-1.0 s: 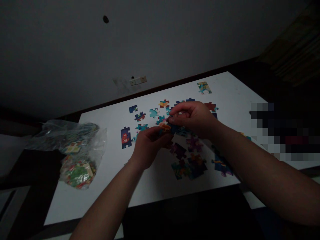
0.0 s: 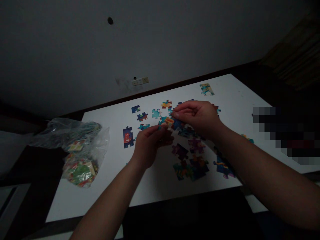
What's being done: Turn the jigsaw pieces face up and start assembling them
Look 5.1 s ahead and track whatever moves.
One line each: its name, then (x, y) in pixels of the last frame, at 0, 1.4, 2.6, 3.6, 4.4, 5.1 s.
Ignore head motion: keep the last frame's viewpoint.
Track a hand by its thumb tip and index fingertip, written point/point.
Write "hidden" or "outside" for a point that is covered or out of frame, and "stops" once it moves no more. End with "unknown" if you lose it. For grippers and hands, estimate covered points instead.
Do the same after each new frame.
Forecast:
blue jigsaw piece with orange stripes: (167, 123) hidden (160, 132) (160, 135) stops
blue jigsaw piece with yellow streak: (223, 167) (223, 167) (223, 167) (228, 151) (222, 149) (166, 120)
blue jigsaw piece with yellow streak and purple tab: hidden hidden (244, 170) (260, 174) (249, 148) (184, 116)
left hand: (166, 129)/(168, 129) (169, 159)/(173, 160) (162, 132)/(160, 126) (227, 154)/(221, 146) (229, 158)/(223, 152) (176, 125)/(173, 126)
right hand: (171, 117)/(173, 113) (182, 119)/(175, 118) (251, 184)/(243, 169) (274, 180)/(270, 178) (250, 157)/(255, 155) (182, 121)/(195, 122)

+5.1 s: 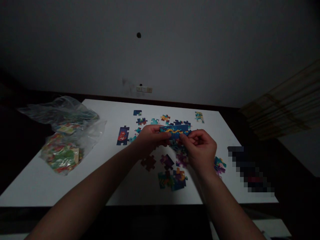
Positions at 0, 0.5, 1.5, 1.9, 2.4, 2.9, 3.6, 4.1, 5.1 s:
blue jigsaw piece with orange stripes: (154, 142) (154, 142) (154, 142) (154, 142) (154, 142) (154, 142) (154, 142) (154, 132) (154, 126)
blue jigsaw piece with yellow streak: (168, 130) (167, 134) (165, 138) (181, 146) (211, 126) (210, 127) (207, 128) stops
blue jigsaw piece with yellow streak and purple tab: (182, 131) (180, 135) (178, 139) (193, 146) (220, 131) (218, 132) (215, 132) stops
red-brown jigsaw piece with light blue tip: (201, 132) (201, 132) (201, 132) (201, 132) (201, 132) (200, 133) (173, 128) (164, 130) (161, 135)
left hand: (174, 136)/(171, 136) (173, 138)/(169, 140) (173, 141)/(168, 145) (178, 157)/(177, 153) (172, 158)/(175, 160) (150, 135)/(156, 133) (153, 144)/(153, 138) (155, 134)/(152, 129) (156, 124)/(151, 119)
right hand: (180, 134)/(188, 139) (177, 138)/(188, 144) (182, 136)/(179, 132) (195, 143)/(194, 146) (213, 127)/(216, 127) (201, 137)/(198, 132) (170, 133)/(170, 127) (164, 130)/(169, 127) (161, 134)/(170, 136)

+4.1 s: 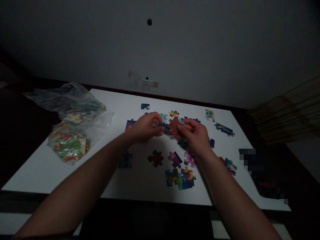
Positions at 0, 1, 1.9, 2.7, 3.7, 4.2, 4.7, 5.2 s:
blue jigsaw piece with orange stripes: (164, 127) (165, 122) (165, 120) (165, 123) (164, 125) (163, 124) (163, 123) (160, 123)
red-brown jigsaw piece with light blue tip: (174, 127) (171, 132) (169, 132) (169, 135) (165, 137) (163, 138) (160, 139) (163, 137)
left hand: (163, 130)/(161, 125) (168, 119)/(162, 114) (168, 127)/(164, 115) (168, 123)/(168, 118) (166, 123)/(165, 123) (164, 119)/(162, 123) (166, 119)/(160, 125) (164, 119)/(159, 124)
right hand: (176, 127)/(180, 124) (172, 130)/(180, 133) (169, 132)/(175, 133) (168, 133)/(174, 136) (166, 134)/(167, 138) (169, 133)/(165, 138) (165, 135)/(163, 143) (169, 131)/(168, 136)

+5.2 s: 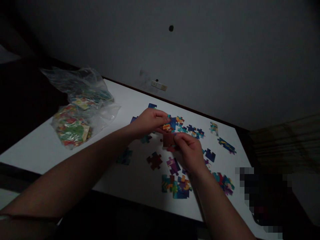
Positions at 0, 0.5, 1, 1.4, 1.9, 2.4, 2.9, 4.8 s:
blue jigsaw piece with orange stripes: (170, 125) (168, 143) stops
red-brown jigsaw piece with light blue tip: (169, 139) (176, 141) (177, 137) (177, 135) (183, 130) (185, 129) (183, 129) (214, 183)
dark red jigsaw piece: (155, 160) (155, 160) (155, 160) (155, 160) (176, 145) (178, 142) (177, 140) (157, 157)
left hand: (172, 122)/(165, 126) (169, 145)/(169, 142) (157, 162)/(162, 153) (153, 165)/(156, 160) (180, 151)/(177, 144) (184, 145)/(181, 140) (183, 142)/(181, 141) (165, 156)/(165, 157)
right hand: (175, 135)/(172, 140) (182, 138)/(177, 136) (183, 135)/(180, 134) (184, 134)/(181, 133) (190, 130)/(190, 129) (192, 130)/(193, 129) (190, 131)/(192, 130) (225, 180)/(225, 181)

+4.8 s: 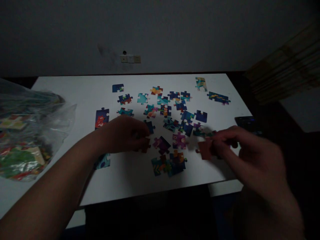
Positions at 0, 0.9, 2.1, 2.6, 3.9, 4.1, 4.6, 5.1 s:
blue jigsaw piece with orange stripes: (149, 127) (149, 127) (149, 127) hidden (148, 127) (148, 128) (148, 116) (138, 114)
red-brown jigsaw piece with light blue tip: (206, 149) (194, 156) stops
dark red jigsaw piece: (142, 144) hidden hidden hidden (138, 148) stops
dark blue jigsaw piece with orange patch: (178, 159) (178, 167) (174, 153) (174, 153) (172, 156) (172, 155) (164, 144) (150, 122)
green and orange jigsaw piece: (160, 165) (156, 166) (151, 161) (149, 164) stops
navy and green edge jigsaw piece: (175, 169) (177, 177) (163, 172) (164, 175) stops
left hand: (147, 142)/(149, 141) (156, 174)/(166, 164) (152, 166)/(153, 155) (153, 142)/(158, 139) (142, 131)/(151, 123) (142, 132)/(150, 124) (150, 118)/(151, 115) (145, 117)/(146, 113)
right hand: (215, 143)/(216, 144) (185, 181)/(179, 173) (171, 174)/(165, 171) (210, 182)/(208, 183) (178, 159)/(168, 149) (178, 159)/(167, 147) (164, 145)/(163, 143) (150, 121)/(159, 92)

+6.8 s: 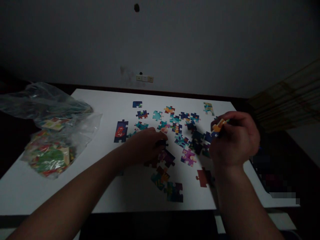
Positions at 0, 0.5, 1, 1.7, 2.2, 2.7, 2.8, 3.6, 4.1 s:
dark blue jigsaw piece with orange patch: (218, 127) (206, 128) (205, 123) (184, 135) (173, 146) (171, 148) (171, 148) (174, 149) (174, 149)
yellow and orange jigsaw piece: (170, 110) (170, 110) (170, 108) (171, 129) (169, 123) (169, 124) (169, 125) (170, 124) (176, 125)
left hand: (161, 146)/(165, 140) (160, 119)/(161, 115) (172, 113)/(169, 107) (170, 123)/(172, 119) (171, 126)/(166, 114) (167, 121)/(169, 113) (167, 121)/(169, 113) (165, 126)/(164, 120) (162, 136)/(163, 130)
right hand: (220, 125)/(215, 120) (209, 126)/(205, 124) (206, 120)/(206, 116) (184, 130)/(190, 127) (172, 141)/(175, 138) (172, 147)/(169, 145) (173, 146)/(169, 144) (179, 135)/(172, 133) (182, 126)/(181, 127)

